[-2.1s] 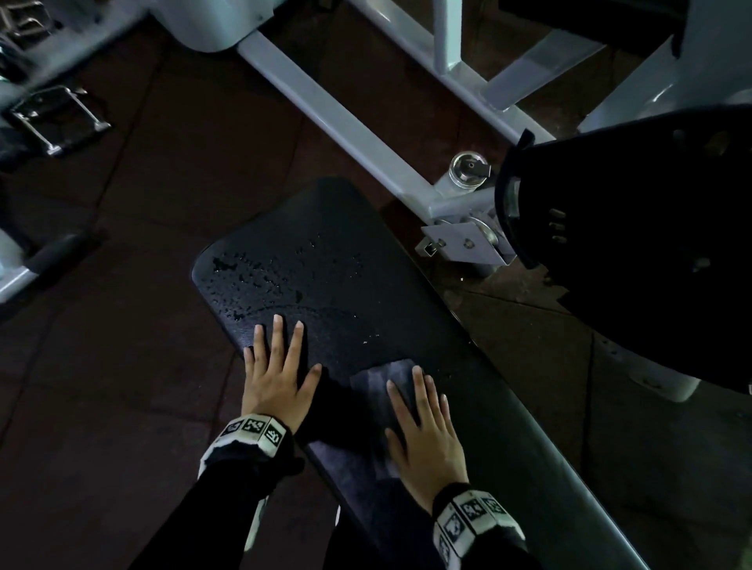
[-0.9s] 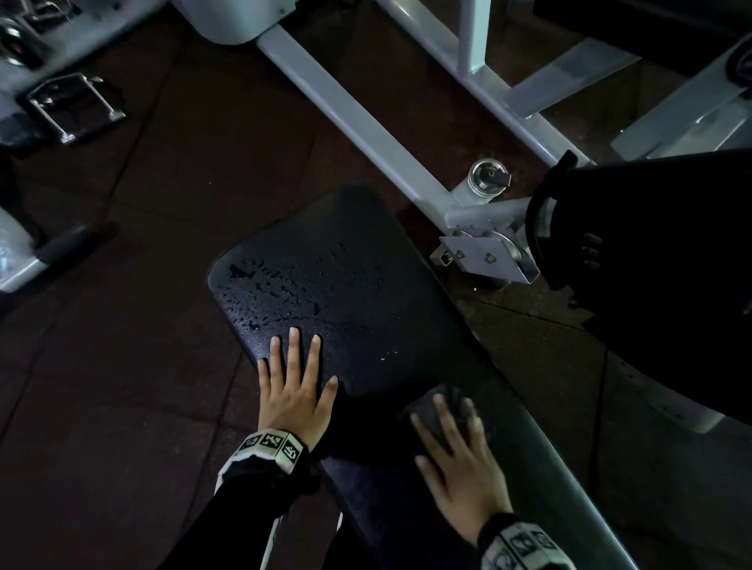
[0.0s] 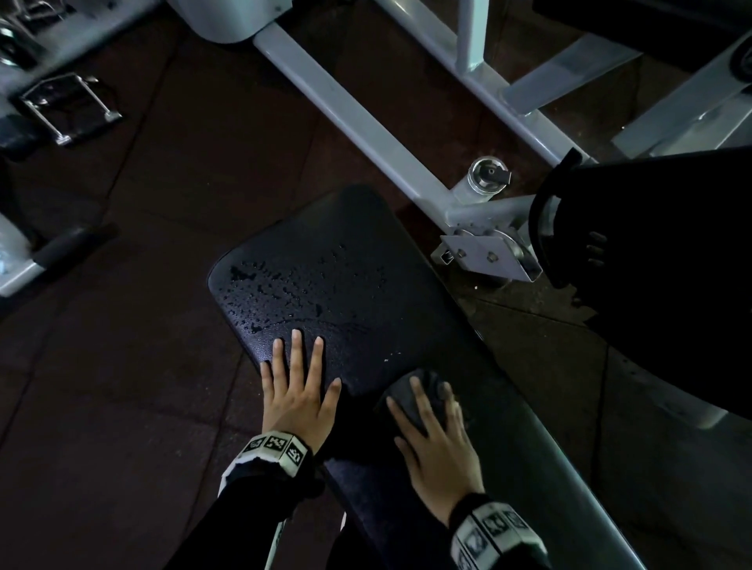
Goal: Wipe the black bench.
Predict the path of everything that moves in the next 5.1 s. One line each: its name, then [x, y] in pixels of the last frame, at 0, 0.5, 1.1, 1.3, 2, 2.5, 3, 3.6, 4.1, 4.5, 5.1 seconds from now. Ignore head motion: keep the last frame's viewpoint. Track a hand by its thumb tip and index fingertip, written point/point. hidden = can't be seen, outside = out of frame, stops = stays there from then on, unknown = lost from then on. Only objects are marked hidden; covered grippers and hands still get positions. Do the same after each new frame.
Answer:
dark grey cleaning cloth: [421, 404] [485, 360] [518, 406] [486, 365] [425, 274] [357, 316] [392, 251] [409, 262] [377, 329] [377, 341] [337, 334]
left hand: [335, 378]/[315, 338] [337, 377]/[314, 339] [337, 374]/[314, 338] [336, 379]/[316, 343] [272, 293]/[260, 259] [273, 295]/[260, 259] [271, 294]/[258, 259] [272, 295]/[259, 260] [279, 301]/[262, 266] [396, 358]/[388, 327] [351, 365]/[357, 324]
right hand: [398, 445]/[391, 402] [468, 371]/[479, 334] [515, 402]/[518, 372] [484, 357]/[490, 329] [420, 269]/[429, 247] [350, 373]/[328, 317] [374, 279]/[370, 239] [392, 289]/[390, 250] [367, 373]/[349, 334] [436, 350]/[435, 314] [436, 349]/[434, 315]

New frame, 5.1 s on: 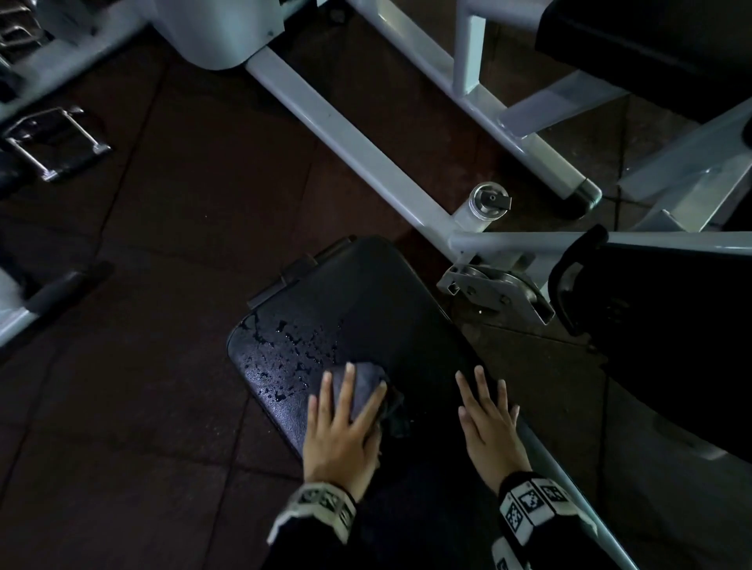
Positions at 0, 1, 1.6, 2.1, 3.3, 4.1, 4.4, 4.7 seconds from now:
dark grey cleaning cloth: [362, 397] [286, 335] [334, 354] [302, 381] [305, 334] [310, 327] [369, 265] [354, 325]
left hand: [379, 429]/[382, 385] [310, 355]/[303, 316] [352, 380]/[354, 339] [335, 400]/[315, 358] [262, 361]/[257, 317] stops
right hand: [462, 407]/[457, 372] [460, 409]/[456, 373] [460, 409]/[457, 373] [458, 410]/[459, 372] [301, 371]/[281, 338] [306, 363]/[285, 332] [365, 287]/[358, 264] [341, 361]/[339, 326]

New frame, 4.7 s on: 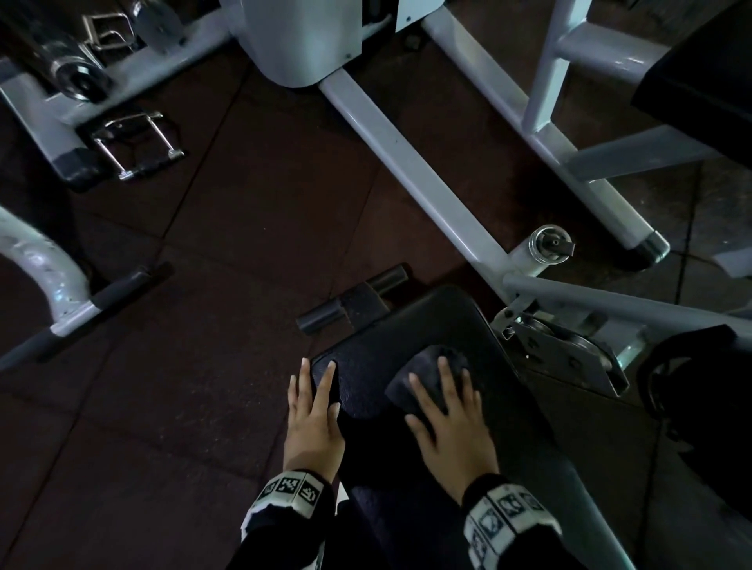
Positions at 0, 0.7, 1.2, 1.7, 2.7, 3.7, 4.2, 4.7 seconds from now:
dark grey cleaning cloth: [428, 381] [526, 406] [510, 386] [462, 312] [416, 300] [343, 366] [327, 379] [380, 508]
left hand: [334, 401]/[333, 360] [351, 409]/[332, 361] [351, 410]/[327, 363] [346, 417]/[317, 367] [346, 435]/[317, 384] [374, 367]/[349, 332] [339, 377]/[314, 339] [399, 511]/[362, 480]
right hand: [412, 417]/[411, 378] [526, 401]/[529, 377] [512, 378]/[511, 354] [465, 304]/[467, 285] [405, 313]/[399, 299] [404, 389]/[392, 351] [438, 413]/[433, 371] [440, 415]/[435, 375]

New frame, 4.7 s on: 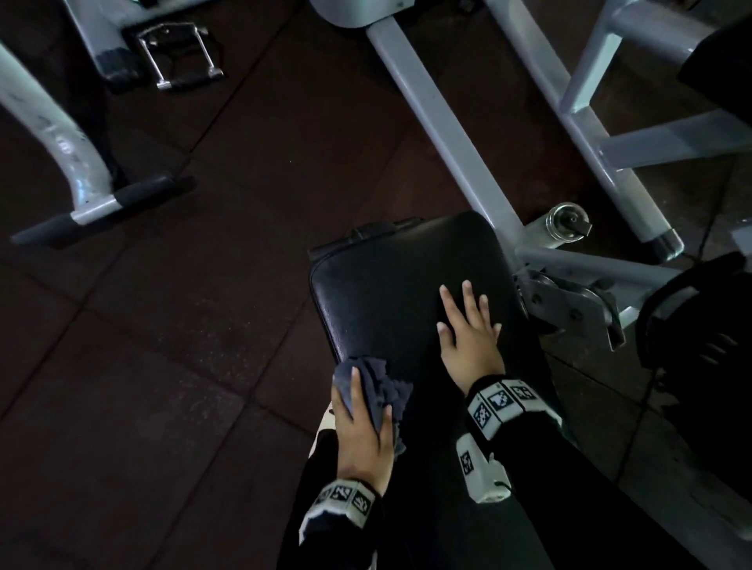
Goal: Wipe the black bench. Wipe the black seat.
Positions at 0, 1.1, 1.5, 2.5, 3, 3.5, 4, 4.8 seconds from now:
dark grey cleaning cloth: [371, 395] [352, 365] hidden hidden hidden hidden hidden hidden
left hand: [388, 402]/[358, 366] [354, 374]/[343, 326] unknown
right hand: [442, 323]/[444, 286] [442, 394]/[435, 351] unknown

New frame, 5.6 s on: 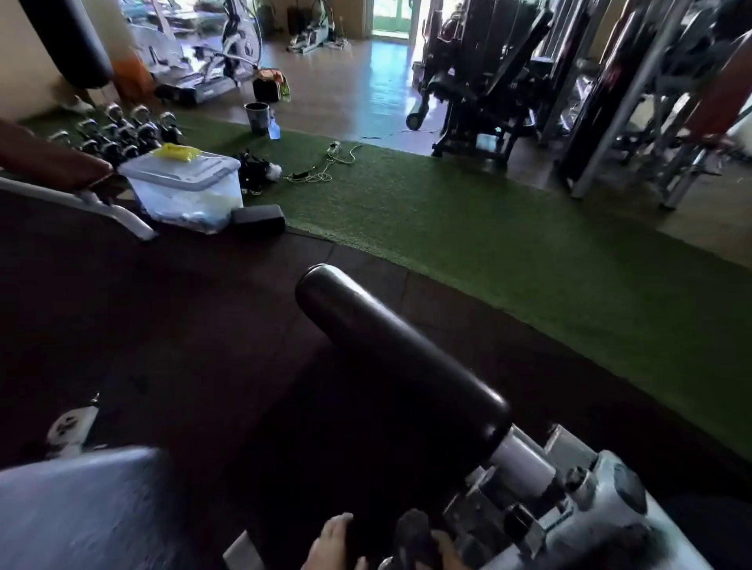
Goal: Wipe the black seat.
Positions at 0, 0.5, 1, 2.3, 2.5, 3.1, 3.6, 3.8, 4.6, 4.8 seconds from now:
dark grey cleaning cloth: hidden [391, 439] [392, 439] [447, 457] [400, 466] [447, 444] [408, 387] [375, 378] [368, 384] [365, 425]

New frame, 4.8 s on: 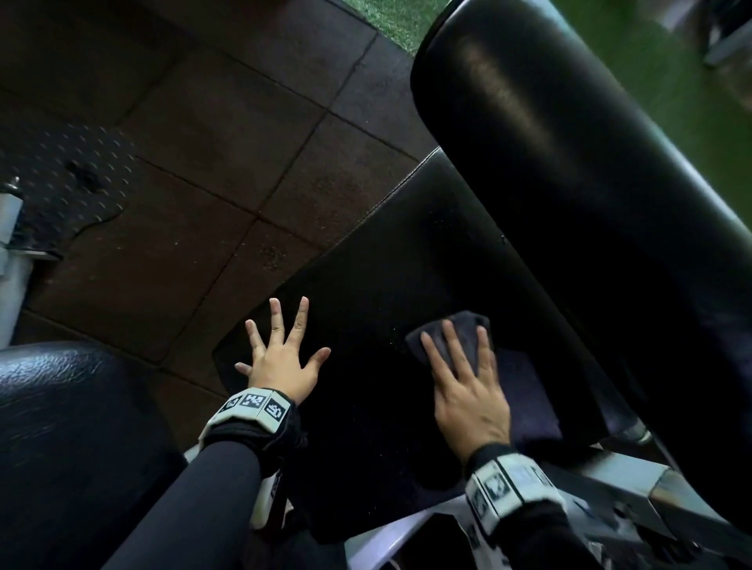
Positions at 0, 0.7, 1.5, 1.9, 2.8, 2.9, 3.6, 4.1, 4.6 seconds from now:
dark grey cleaning cloth: [450, 341] [431, 330] [415, 202] [483, 255] [462, 215] [437, 212] [452, 191] [469, 206] [527, 284]
right hand: [440, 384]/[428, 339] [423, 368]/[410, 328] [398, 228]/[391, 192] [462, 274]/[460, 242] [447, 230]/[446, 193] [419, 233]/[414, 199] [453, 184]/[459, 160] [476, 192]/[479, 197] [533, 280]/[542, 267]

